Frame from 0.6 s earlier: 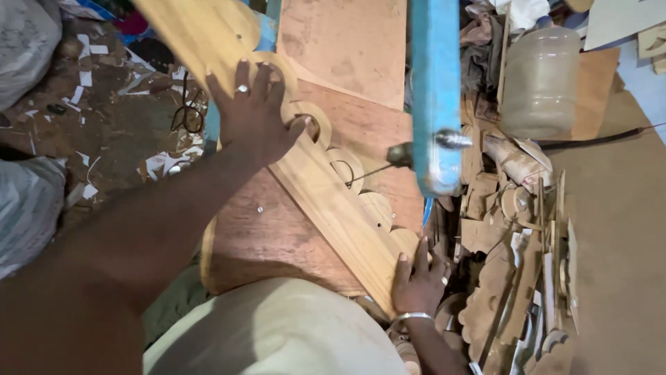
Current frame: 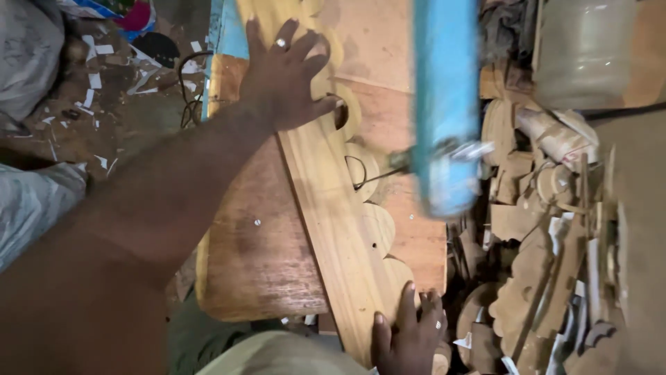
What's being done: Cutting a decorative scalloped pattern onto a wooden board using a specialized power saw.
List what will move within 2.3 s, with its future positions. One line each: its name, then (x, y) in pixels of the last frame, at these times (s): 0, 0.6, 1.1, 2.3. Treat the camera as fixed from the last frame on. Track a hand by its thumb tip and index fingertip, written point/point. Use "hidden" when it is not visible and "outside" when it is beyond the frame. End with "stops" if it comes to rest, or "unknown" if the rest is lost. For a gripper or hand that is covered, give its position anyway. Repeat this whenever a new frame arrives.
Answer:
scalloped wooden board: (323, 159) (339, 150) stops
left hand: (337, 104)/(322, 53) (368, 98)/(367, 60) (371, 97)/(371, 61) (286, 60)/(222, 48)
right hand: (380, 316)/(413, 287) (342, 327)/(369, 303) (339, 329)/(363, 300) (343, 340)/(368, 306)

